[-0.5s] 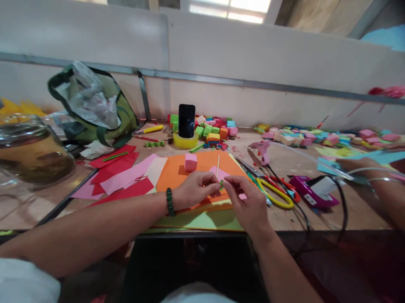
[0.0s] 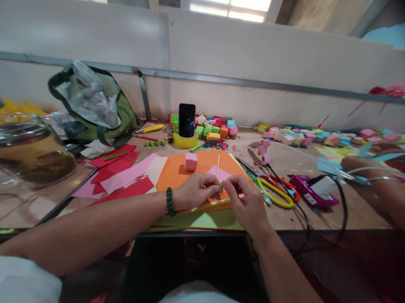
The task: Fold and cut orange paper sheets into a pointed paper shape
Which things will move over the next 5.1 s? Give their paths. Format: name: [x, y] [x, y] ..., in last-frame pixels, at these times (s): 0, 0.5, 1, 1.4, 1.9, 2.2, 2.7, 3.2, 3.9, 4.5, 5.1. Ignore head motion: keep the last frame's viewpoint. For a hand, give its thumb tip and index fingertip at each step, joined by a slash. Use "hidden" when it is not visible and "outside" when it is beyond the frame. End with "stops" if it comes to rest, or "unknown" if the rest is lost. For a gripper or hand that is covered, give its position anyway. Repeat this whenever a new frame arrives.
left hand: [225, 189]/[219, 196] [227, 189]/[222, 196] [231, 186]/[223, 193] [231, 187]/[223, 194] [232, 189]/[225, 199] [233, 192]/[225, 199] [226, 194]/[223, 201] [225, 191]/[227, 198] [227, 181]/[225, 189] [225, 185]/[224, 192] [224, 186]/[225, 192]
right hand: [225, 183]/[225, 188] [225, 183]/[225, 188] [226, 184]/[223, 186] [225, 184]/[224, 190] [225, 185]/[225, 193] [225, 187]/[225, 195] [225, 188]/[226, 197] [227, 186]/[226, 188] [226, 183]/[223, 181] [227, 183]/[223, 182] [228, 184]/[225, 185]

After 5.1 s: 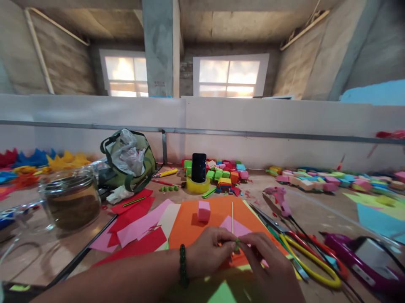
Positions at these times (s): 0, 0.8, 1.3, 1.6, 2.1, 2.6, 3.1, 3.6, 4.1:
small folded green paper: [237, 246] [240, 244] [237, 241] [234, 240] stops
scissors with yellow and red handles: [289, 241] [289, 241] [289, 241] [289, 241] [287, 245] [299, 252] [322, 266] [298, 299] outside
left hand: [239, 246]/[242, 254] [245, 249]/[242, 252] [241, 251]/[239, 245] [241, 249]/[236, 242] [240, 247]/[231, 240] [241, 243]/[232, 240] [239, 237]/[232, 234] [237, 239]/[235, 235] [239, 244]/[236, 239]
right hand: [244, 244]/[241, 245] [246, 241]/[240, 243] [260, 242]/[253, 230] [298, 247]/[287, 240] [287, 242]/[283, 225] unknown

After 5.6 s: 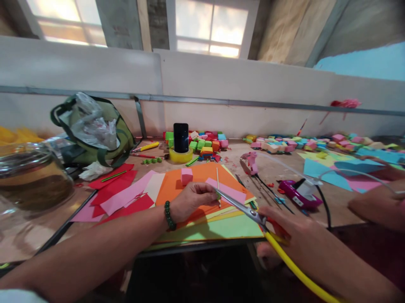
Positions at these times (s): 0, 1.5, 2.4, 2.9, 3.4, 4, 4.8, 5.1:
small folded green paper: hidden [216, 190] [217, 194] [218, 201] [218, 194] [213, 192] stops
scissors with yellow and red handles: [266, 227] [255, 194] stops
left hand: [220, 197]/[218, 197] [216, 187]/[221, 194] [222, 199]/[219, 181] [222, 201]/[221, 198] [220, 199]/[218, 198] [218, 198]/[212, 197] [218, 200]/[213, 193] [219, 201]/[214, 192]
right hand: [259, 242]/[257, 215] [216, 195]/[215, 186] [220, 199]/[220, 193] [223, 196]/[224, 190] [216, 201]/[215, 187] [227, 197]/[227, 190] [216, 201]/[215, 204] [216, 200]/[219, 204]

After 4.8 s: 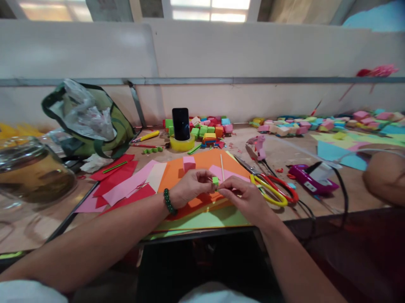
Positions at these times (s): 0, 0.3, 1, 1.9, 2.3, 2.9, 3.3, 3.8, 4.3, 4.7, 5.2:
small folded green paper: [215, 182] [216, 182] [219, 180] [224, 182] [221, 183] [221, 182] [223, 181] [224, 178] [222, 179] stops
left hand: [221, 189]/[216, 181] [223, 190]/[217, 180] [220, 184]/[218, 175] [229, 192]/[225, 190] [226, 189]/[224, 189] [221, 186]/[220, 184] [223, 188]/[226, 177] [223, 186]/[223, 170] [225, 188]/[224, 190] [226, 189]/[225, 197] [222, 190]/[223, 198]
right hand: [220, 189]/[218, 192] [220, 188]/[223, 192] [222, 187]/[224, 190] [229, 177]/[229, 172] [225, 184]/[222, 181] [225, 187]/[225, 181] [222, 190]/[221, 187] [225, 183]/[228, 181] [224, 185]/[222, 184] [223, 186]/[221, 185] [223, 190]/[213, 188]

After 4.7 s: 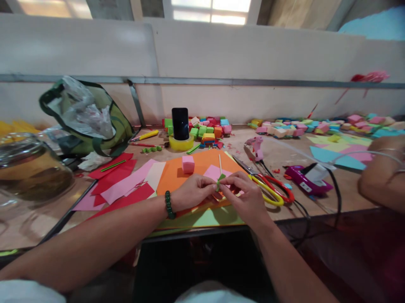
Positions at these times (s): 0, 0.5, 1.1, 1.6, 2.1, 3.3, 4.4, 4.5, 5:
small folded green paper: [220, 180] [219, 179] [222, 180] [225, 186] [221, 195] [219, 187] [216, 184] [216, 182] [220, 184]
right hand: [222, 185]/[219, 185] [222, 189]/[212, 188] [227, 183]/[231, 174] [226, 190]/[225, 172] [224, 196]/[225, 198] [221, 188]/[223, 191] [223, 192]/[212, 190] [224, 192]/[212, 190] [221, 187]/[223, 181]

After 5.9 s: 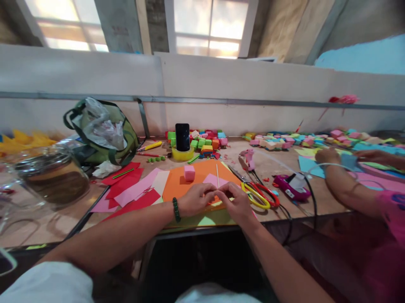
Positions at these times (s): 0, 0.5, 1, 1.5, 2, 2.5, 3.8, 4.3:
small folded green paper: [217, 189] [219, 191] [220, 192] [224, 192] [219, 188] [227, 191] [210, 182] [210, 182]
left hand: [220, 192]/[215, 200] [220, 197]/[218, 201] [221, 193]/[220, 191] [222, 193]/[220, 192] [221, 190]/[217, 190] [193, 177]/[189, 157] [187, 164]/[190, 169] [189, 167]/[191, 170]
right hand: [216, 191]/[218, 195] [219, 195]/[223, 200] [225, 196]/[224, 192] [227, 193]/[229, 184] [226, 191]/[225, 188] [231, 192]/[233, 187] [223, 183]/[220, 177] [246, 167]/[253, 167]

